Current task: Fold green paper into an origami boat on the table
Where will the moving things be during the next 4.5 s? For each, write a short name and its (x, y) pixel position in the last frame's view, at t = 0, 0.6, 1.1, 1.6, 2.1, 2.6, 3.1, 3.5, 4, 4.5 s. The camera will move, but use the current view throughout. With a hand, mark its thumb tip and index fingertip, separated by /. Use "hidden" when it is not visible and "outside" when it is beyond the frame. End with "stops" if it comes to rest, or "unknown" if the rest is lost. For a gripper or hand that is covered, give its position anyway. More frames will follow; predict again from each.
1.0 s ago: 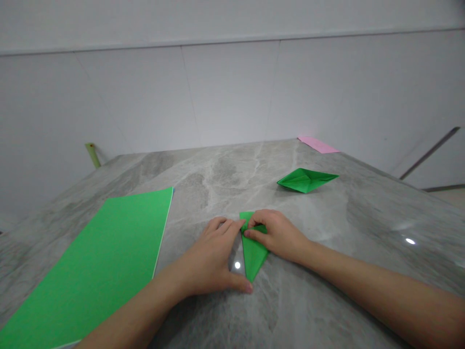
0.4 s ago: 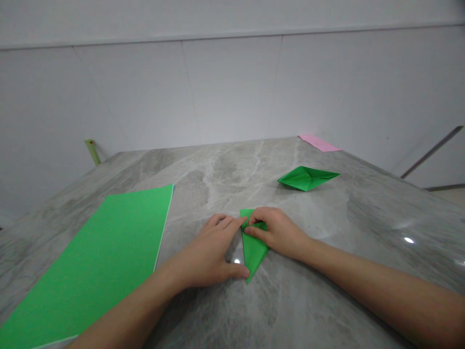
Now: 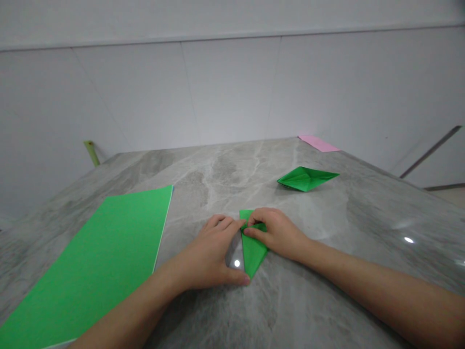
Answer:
left hand: (248, 284)/(252, 232) (247, 283)/(251, 234) (245, 270)/(247, 231) (250, 272)/(233, 262) (249, 286)/(237, 258) (246, 288)/(233, 264) (247, 289)/(234, 263) (246, 266)/(239, 259) (255, 286)/(248, 235) (254, 284)/(248, 219)

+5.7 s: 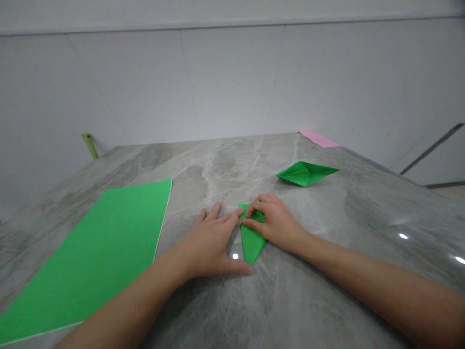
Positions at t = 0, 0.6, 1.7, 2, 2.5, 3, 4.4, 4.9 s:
green paper folded to a point: (253, 237) (252, 236) (254, 231) (254, 230) (254, 229) (255, 230) (257, 229) (258, 227)
left hand: (251, 275)/(247, 213) (252, 279)/(246, 213) (246, 273)/(243, 214) (245, 274)/(242, 217) (254, 266)/(256, 258) (256, 271)/(261, 249) (249, 261)/(273, 242) (252, 272)/(270, 241)
right hand: (243, 221)/(247, 220) (252, 261)/(235, 211) (266, 241)/(246, 199) (267, 242)/(247, 196) (267, 241)/(248, 194) (270, 237)/(251, 191) (279, 221)/(261, 185) (284, 212)/(268, 185)

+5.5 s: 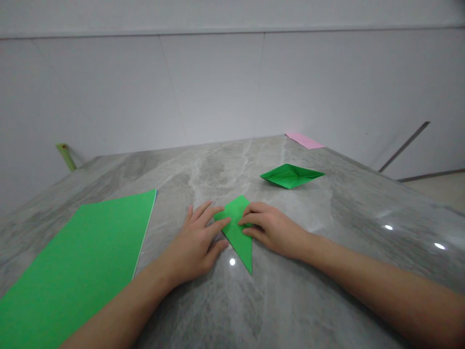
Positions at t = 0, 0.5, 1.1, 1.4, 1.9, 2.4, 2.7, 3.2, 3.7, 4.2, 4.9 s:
green paper folded to a point: (238, 228) (238, 229) (237, 230) (237, 229) (236, 230) (236, 232) (233, 234) (232, 232) (231, 231) (229, 232) (226, 239)
left hand: (226, 241)/(231, 223) (236, 247)/(241, 228) (241, 247)/(247, 223) (241, 248)/(249, 224) (242, 248)/(246, 224) (238, 274)/(243, 227) (236, 269)/(242, 231) (236, 271)/(244, 241) (235, 272)/(244, 241) (235, 269)/(232, 241) (215, 237)/(236, 214)
right hand: (244, 231)/(237, 230) (257, 212)/(241, 196) (258, 222)/(233, 204) (266, 239)/(230, 218) (264, 282)/(213, 268) (257, 210)/(247, 206) (245, 226)/(242, 224) (248, 218)/(242, 202) (251, 207)/(246, 197) (257, 212)/(246, 210) (250, 243)/(231, 196)

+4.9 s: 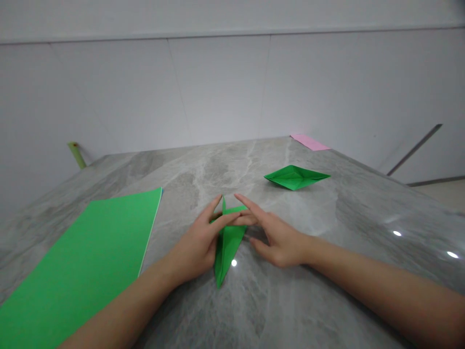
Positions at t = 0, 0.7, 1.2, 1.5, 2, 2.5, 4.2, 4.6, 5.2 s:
green paper folded to a point: (230, 238) (239, 222) (247, 273) (245, 284) (243, 263) (241, 255) (238, 263) stops
left hand: (218, 235)/(240, 214) (218, 218)/(220, 222) (239, 247)/(240, 253) (243, 249)/(241, 252) (237, 244)/(239, 243) (228, 230)/(227, 212) (225, 252)/(229, 260) (224, 252)/(228, 257) (219, 236)/(234, 225)
right hand: (253, 243)/(235, 195) (259, 215)/(258, 220) (245, 240)/(250, 240) (239, 247)/(247, 250) (242, 227)/(246, 233) (243, 222)/(243, 232) (253, 247)/(234, 243) (254, 247)/(235, 242) (250, 252)/(232, 227)

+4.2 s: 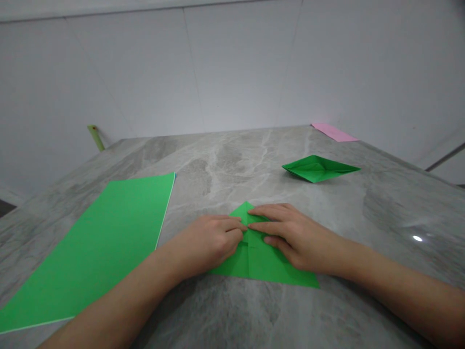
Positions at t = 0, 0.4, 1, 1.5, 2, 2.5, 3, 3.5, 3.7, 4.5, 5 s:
left hand: (239, 239)/(242, 247) (238, 239)/(241, 244) (233, 223)/(249, 213) (225, 218)/(245, 212) (221, 224)/(246, 218) (221, 229)/(245, 224) (212, 237)/(245, 227) (212, 238)/(246, 226) (213, 237)/(245, 227) (207, 237)/(246, 230) (218, 234)/(246, 226)
right hand: (268, 237)/(247, 231) (269, 237)/(249, 231) (265, 242)/(246, 215) (256, 241)/(246, 212) (256, 239)/(246, 207) (255, 240)/(247, 206) (254, 240)/(247, 205) (253, 240)/(246, 205) (253, 240)/(246, 205) (249, 227)/(242, 202) (248, 223)/(247, 199)

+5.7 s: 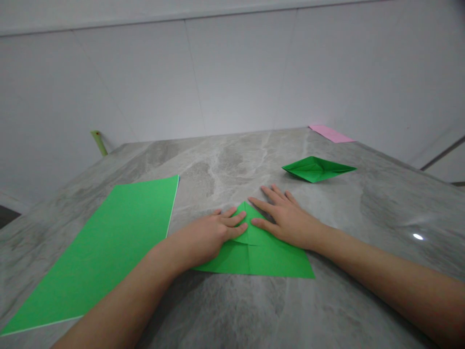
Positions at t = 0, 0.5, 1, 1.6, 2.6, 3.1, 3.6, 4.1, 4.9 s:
left hand: (213, 234)/(248, 228) (214, 235)/(248, 231) (216, 236)/(249, 231) (217, 237)/(250, 230) (241, 238)/(249, 220) (237, 238)/(245, 219) (217, 241)/(229, 236) (209, 235)/(198, 251) (242, 226)/(235, 217)
right hand: (252, 221)/(249, 200) (253, 221)/(243, 202) (253, 220)/(242, 204) (253, 219)/(244, 202) (255, 221)/(241, 203) (254, 220)/(242, 204) (254, 220)/(242, 204) (255, 221)/(241, 204) (252, 225)/(268, 221)

